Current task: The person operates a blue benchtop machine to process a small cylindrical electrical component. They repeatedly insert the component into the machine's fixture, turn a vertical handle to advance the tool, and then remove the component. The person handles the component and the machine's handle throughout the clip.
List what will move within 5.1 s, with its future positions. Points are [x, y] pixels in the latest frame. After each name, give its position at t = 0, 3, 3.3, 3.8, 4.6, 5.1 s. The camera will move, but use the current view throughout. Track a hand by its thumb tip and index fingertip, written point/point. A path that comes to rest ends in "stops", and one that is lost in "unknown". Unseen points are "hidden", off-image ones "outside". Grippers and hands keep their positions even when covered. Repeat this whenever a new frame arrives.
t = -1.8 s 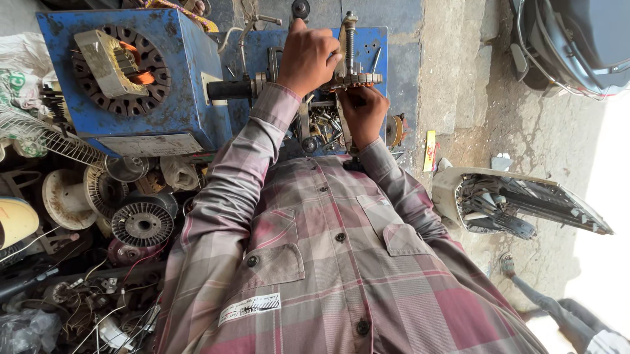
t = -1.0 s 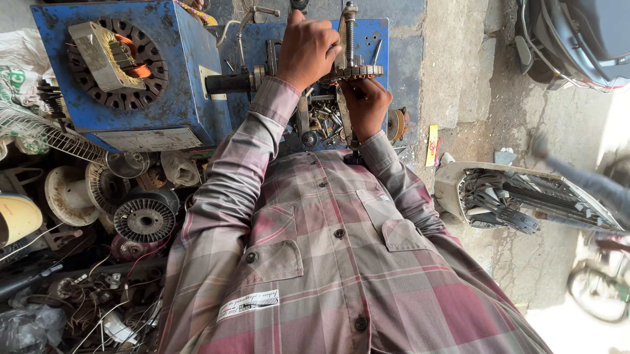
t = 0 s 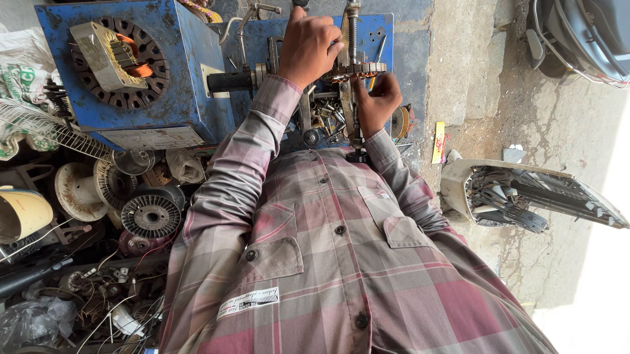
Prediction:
round slotted stator with copper windings: [357, 70] [340, 66] [344, 64] [348, 71] [357, 70] [354, 68]
left hand: [344, 42]/[333, 44] [337, 11]/[336, 4] [321, 40]/[333, 21] [327, 77]/[342, 44] [342, 79]/[353, 45] [340, 35]/[326, 44]
right hand: [355, 77]/[373, 86] [323, 89]/[332, 63] [324, 87]/[335, 62] [361, 79]/[371, 57] [384, 67]/[370, 62] [382, 63]/[368, 60]

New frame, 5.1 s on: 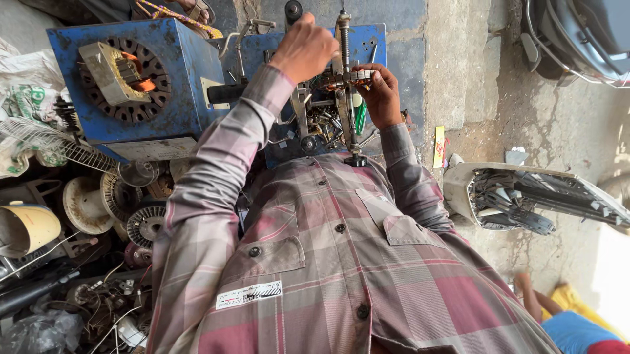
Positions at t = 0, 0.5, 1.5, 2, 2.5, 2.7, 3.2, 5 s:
round slotted stator with copper windings: [349, 77] [349, 79] [346, 78] [352, 76] [359, 77] [359, 81] [360, 107] [339, 75]
right hand: [376, 71]/[363, 68] [340, 84]/[360, 63] [343, 82]/[360, 68] [349, 84]/[362, 69] [349, 85]/[361, 74] [349, 88]/[361, 77] [356, 108]/[367, 95] [334, 79]/[352, 70]

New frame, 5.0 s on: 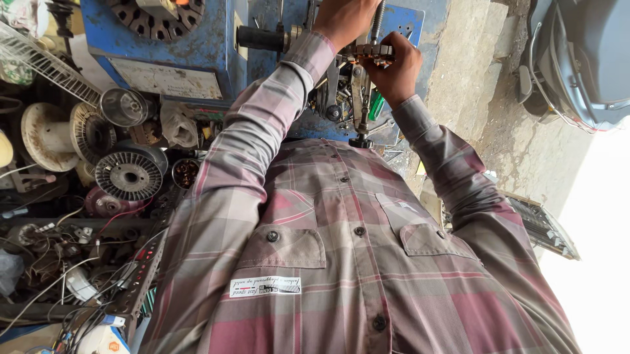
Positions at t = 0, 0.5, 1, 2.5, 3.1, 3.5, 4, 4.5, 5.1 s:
round slotted stator with copper windings: [368, 53] [361, 54] [367, 52] [358, 51] [355, 50] stops
right hand: [362, 56]/[383, 50] [352, 58]/[375, 52] [351, 52]/[372, 45] outside/[363, 13] [345, 61]/[370, 30] [346, 55]/[367, 33] [344, 54]/[364, 41] [345, 56]/[364, 45] [345, 59]/[363, 46]

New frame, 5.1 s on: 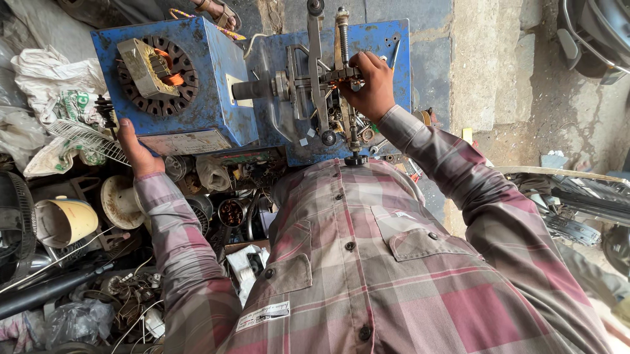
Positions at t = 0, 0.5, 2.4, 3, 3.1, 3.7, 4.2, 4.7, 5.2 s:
round slotted stator with copper windings: [343, 75] [342, 76] [333, 72] [330, 75] [329, 75] [340, 77] stops
left hand: [121, 123]/[124, 113] [122, 125]/[123, 113] [103, 105]/[103, 95] [118, 107]/[116, 98] [110, 113]/[110, 102] [121, 123]/[124, 112] stops
right hand: [339, 83]/[352, 68] [340, 86]/[352, 69] [322, 86]/[330, 59] [324, 88]/[333, 62] [325, 87]/[334, 64] [338, 85]/[351, 69] stops

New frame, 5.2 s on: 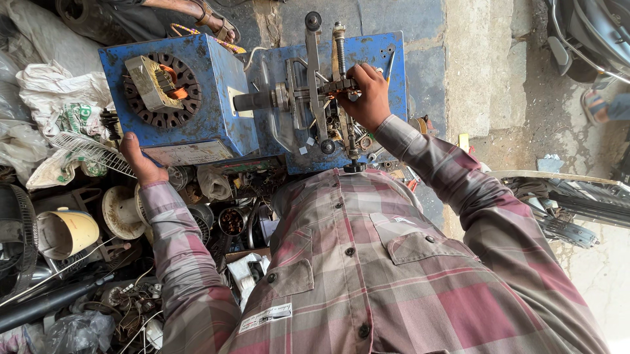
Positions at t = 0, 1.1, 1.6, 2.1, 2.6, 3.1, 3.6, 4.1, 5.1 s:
right hand: [337, 94]/[349, 80] [336, 94]/[348, 81] [333, 93]/[350, 81] [335, 98]/[349, 80] [335, 96]/[349, 79] [351, 101]/[349, 80] [345, 95]/[336, 75] [342, 83]/[335, 76] [348, 80]/[340, 79]

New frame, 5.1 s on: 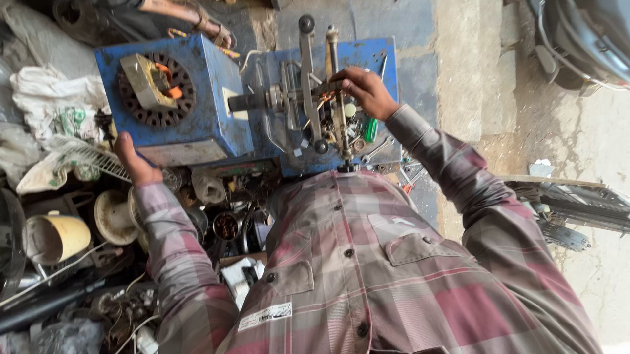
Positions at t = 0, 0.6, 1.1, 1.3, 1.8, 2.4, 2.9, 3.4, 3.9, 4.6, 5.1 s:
round slotted stator with copper windings: [332, 87] [331, 87] [332, 86] [332, 86] [332, 87] [334, 87] [335, 89] [335, 88] [336, 88] [344, 88] [360, 89]
left hand: [122, 133]/[117, 126] [122, 132]/[122, 121] [122, 133]/[121, 127] [122, 134]/[121, 127] [121, 135]/[120, 127] [120, 137]/[117, 129] [119, 139]/[118, 129] [120, 138]/[119, 130] [118, 137]/[119, 126] [178, 152]/[170, 147] [404, 98]/[397, 74]
right hand: [342, 83]/[334, 82] [341, 83]/[333, 82] [342, 81]/[333, 81] [342, 81]/[334, 80] [341, 81]/[333, 81] [329, 98]/[339, 80] [333, 94]/[342, 81] [333, 94]/[341, 81] [332, 93]/[341, 80] [348, 98]/[370, 71] [355, 81]/[368, 64]

